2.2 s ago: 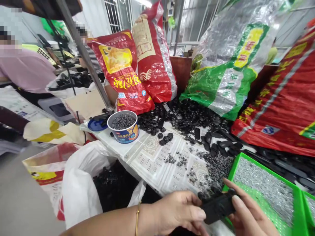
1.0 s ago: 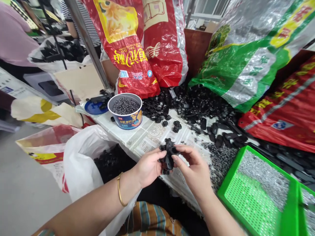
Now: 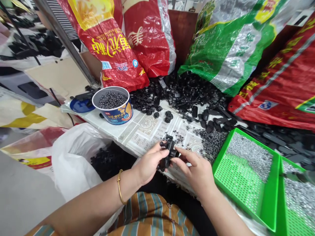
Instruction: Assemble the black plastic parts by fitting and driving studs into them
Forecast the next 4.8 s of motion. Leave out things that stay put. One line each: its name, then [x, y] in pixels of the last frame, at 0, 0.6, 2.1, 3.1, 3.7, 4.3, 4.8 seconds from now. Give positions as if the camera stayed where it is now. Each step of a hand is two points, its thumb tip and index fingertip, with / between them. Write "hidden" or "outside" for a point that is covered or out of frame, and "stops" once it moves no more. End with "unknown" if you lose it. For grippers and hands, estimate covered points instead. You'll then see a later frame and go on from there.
black plastic toy vehicle body: [167, 153] [167, 156] [191, 167] [233, 198] [241, 202] [240, 199] [242, 202]
small round black plastic cap: [174, 153] [174, 155] [192, 167] [235, 199] [247, 204] hidden hidden
left hand: [169, 150]/[172, 147] [170, 151]/[171, 152] [195, 164]/[194, 163] [239, 194]/[234, 195] [251, 197]/[242, 198] [253, 197]/[242, 200] [259, 200]/[247, 205]
right hand: [175, 158]/[176, 150] [177, 162]/[172, 149] outside unknown

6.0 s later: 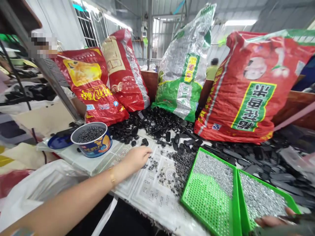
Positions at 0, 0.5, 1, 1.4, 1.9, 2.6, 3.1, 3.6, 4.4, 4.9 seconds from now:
black plastic chassis with wheels: hidden [160, 133] [163, 173] [147, 174] [134, 178] [144, 180] [139, 185] [140, 187] [142, 191] [142, 192]
left hand: [149, 154]/[153, 154] [162, 135]/[164, 134] [168, 171]/[165, 168] [145, 171]/[146, 170] [138, 166]/[137, 171] [145, 184]/[145, 174] [139, 174]/[138, 176] [140, 178]/[145, 176] [144, 181]/[145, 181] [144, 183]/[145, 182]

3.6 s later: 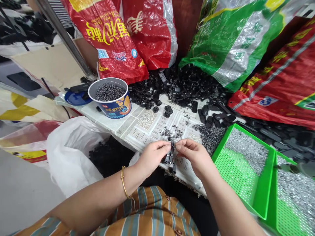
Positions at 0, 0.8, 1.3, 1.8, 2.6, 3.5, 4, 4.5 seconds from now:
black plastic chassis with wheels: [171, 155] [172, 158] [172, 159] [172, 160] [169, 146] [163, 142] [167, 140] [169, 141]
left hand: [172, 147]/[174, 145] [175, 150]/[174, 149] [174, 151]/[174, 150] [176, 153]/[174, 150] [172, 143]/[170, 140] [163, 142]/[164, 142] [168, 140]/[170, 139] [171, 144]/[170, 139]
right hand: [176, 146]/[177, 146] [177, 148]/[177, 147] [177, 149]/[178, 149] [177, 151]/[177, 151] [173, 153]/[174, 156] [189, 116]/[187, 117] [178, 142]/[175, 141] [174, 151]/[173, 149]

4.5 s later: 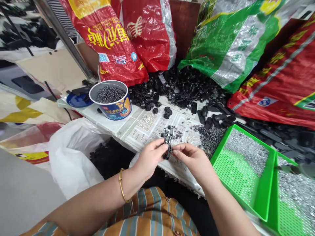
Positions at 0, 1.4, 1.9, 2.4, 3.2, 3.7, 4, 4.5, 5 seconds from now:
black plastic chassis with wheels: [168, 142] [187, 149] [196, 156] [200, 166] [191, 163] [189, 163] [187, 162] [187, 158] [189, 156]
short black plastic shell: hidden hidden hidden [164, 95] [180, 155] [179, 156] [179, 157] [179, 154] [182, 153]
left hand: [170, 145]/[169, 140] [180, 155]/[182, 151] [164, 96]/[161, 93] [164, 102]/[164, 92] [183, 152]/[186, 147] [184, 156]/[185, 145] [183, 155]/[184, 146] [182, 150]/[185, 146] [185, 148]/[188, 146]
right hand: [173, 151]/[173, 149] [188, 142]/[185, 142] [193, 150]/[187, 150] [200, 153]/[192, 152] [190, 152]/[185, 152] [188, 152]/[184, 153] [185, 152]/[185, 155] [186, 153]/[187, 153] [188, 151]/[190, 151]

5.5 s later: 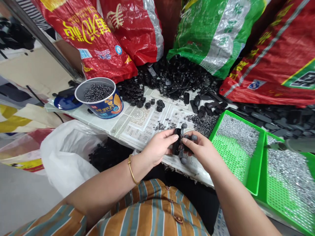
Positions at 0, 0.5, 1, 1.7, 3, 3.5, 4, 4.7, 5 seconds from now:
black plastic chassis with wheels: [184, 144] [184, 142] [183, 143] [180, 145] [168, 139] [180, 141] [174, 134] stops
short black plastic shell: [177, 142] [177, 140] [178, 141] [177, 143] [166, 134] [178, 135] hidden hidden hidden
long black plastic cover: hidden hidden hidden hidden [206, 106] [193, 126] [180, 138] [173, 134] [174, 135]
left hand: [179, 137]/[183, 131] [180, 135]/[184, 130] [181, 137]/[184, 129] [179, 137]/[181, 133] [171, 139]/[167, 128] [183, 142]/[180, 126] [177, 135]/[168, 122] [176, 139]/[167, 124] [172, 132]/[168, 127]
right hand: [182, 138]/[184, 140] [183, 138]/[184, 138] [182, 139]/[183, 139] [180, 140]/[183, 136] [207, 112]/[207, 106] [193, 130]/[196, 119] [191, 143]/[192, 143] [182, 141]/[185, 143] [181, 142]/[186, 139]

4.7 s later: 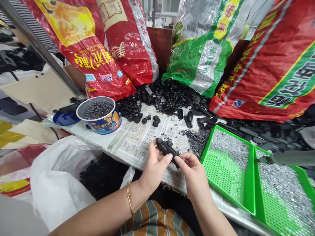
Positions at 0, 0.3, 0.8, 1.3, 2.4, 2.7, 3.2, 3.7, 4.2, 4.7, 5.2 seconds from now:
grey electric screwdriver: [295, 158] [295, 158] [295, 158] [295, 158] [295, 158] [295, 158] [295, 158] [295, 158] [295, 158] [295, 158] outside
black plastic chassis with wheels: [169, 151] [169, 149] [174, 154] [175, 155] [173, 159] [175, 161] [172, 162] [174, 163] [179, 172] [183, 170] [186, 171]
long black plastic cover: [167, 150] [168, 151] [176, 156] [175, 156] [173, 163] [176, 165] [172, 166] [174, 167] [179, 175] [184, 174] [188, 171]
left hand: [171, 154]/[162, 140] [167, 148]/[162, 143] [170, 152]/[167, 149] [167, 150]/[163, 145] [165, 162]/[165, 162] [167, 168]/[167, 165] [164, 168]/[164, 165] [166, 166]/[162, 168] [175, 177]/[177, 174] [188, 172]/[179, 174] [191, 168]/[187, 171]
right hand: [176, 157]/[179, 159] [175, 157]/[180, 155] [186, 156]/[182, 159] [182, 161]/[181, 158] [181, 167]/[184, 161] [183, 168]/[184, 163] [182, 170]/[184, 165] [185, 169]/[183, 168] [186, 175]/[188, 173] [262, 167]/[282, 154] outside

